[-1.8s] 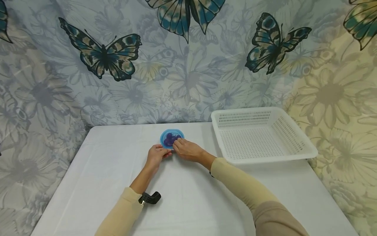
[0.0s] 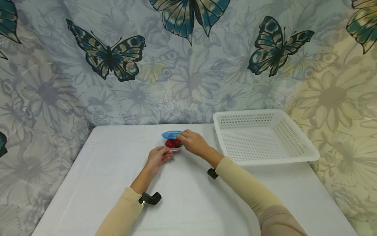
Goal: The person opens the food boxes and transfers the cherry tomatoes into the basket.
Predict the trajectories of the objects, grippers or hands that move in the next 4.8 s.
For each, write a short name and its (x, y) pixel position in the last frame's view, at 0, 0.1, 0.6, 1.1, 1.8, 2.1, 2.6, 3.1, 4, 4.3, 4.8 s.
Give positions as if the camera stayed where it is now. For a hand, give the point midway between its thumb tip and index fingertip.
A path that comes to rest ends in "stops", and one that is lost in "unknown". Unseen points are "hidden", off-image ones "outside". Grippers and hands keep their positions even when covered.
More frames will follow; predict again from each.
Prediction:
blue plastic lid: (173, 135) (173, 135) (175, 135) (180, 138) (191, 143) (194, 147) (196, 157) (196, 162) (199, 173) stops
right hand: (184, 138) (184, 137) (186, 134) (190, 134) (200, 136) (201, 138) (204, 144) (203, 149) (208, 159) stops

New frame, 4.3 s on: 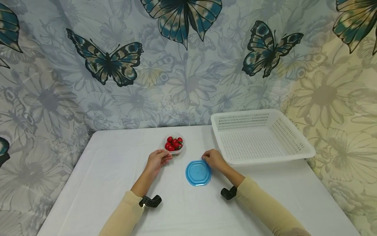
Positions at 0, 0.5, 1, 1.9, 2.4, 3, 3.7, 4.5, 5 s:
right hand: (208, 159) (207, 160) (206, 160) (200, 157) (196, 148) (189, 142) (185, 141) (179, 143) (179, 145)

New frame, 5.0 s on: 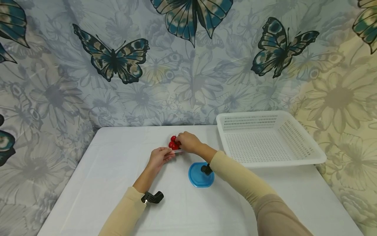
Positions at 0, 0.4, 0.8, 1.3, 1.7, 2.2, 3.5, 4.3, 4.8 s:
red cherry tomato: (178, 143) (179, 143) (179, 143) (180, 140) (183, 137) (184, 134) (196, 124) (215, 114) (226, 117)
right hand: (183, 145) (184, 146) (183, 146) (185, 142) (186, 139) (186, 136) (200, 125) (220, 113) (231, 117)

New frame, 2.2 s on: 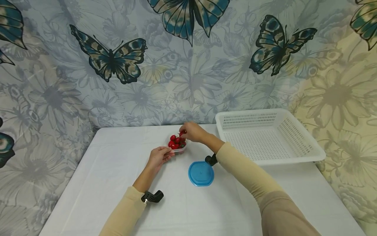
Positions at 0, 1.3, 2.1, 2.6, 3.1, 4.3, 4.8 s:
red cherry tomato: (183, 133) (194, 123) (213, 113) (224, 115) (227, 126) (227, 132) (227, 132)
right hand: (185, 136) (198, 124) (219, 112) (230, 116) (233, 127) (235, 133) (243, 124)

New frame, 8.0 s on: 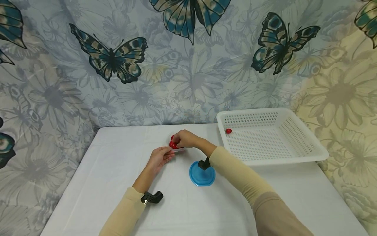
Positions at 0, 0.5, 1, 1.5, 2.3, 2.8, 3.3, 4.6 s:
red cherry tomato: (174, 146) (175, 144) (175, 144) (179, 142) (183, 135) (189, 131) (195, 127) (218, 116)
right hand: (180, 146) (178, 147) (177, 146) (181, 143) (187, 136) (192, 132) (198, 127) (222, 114)

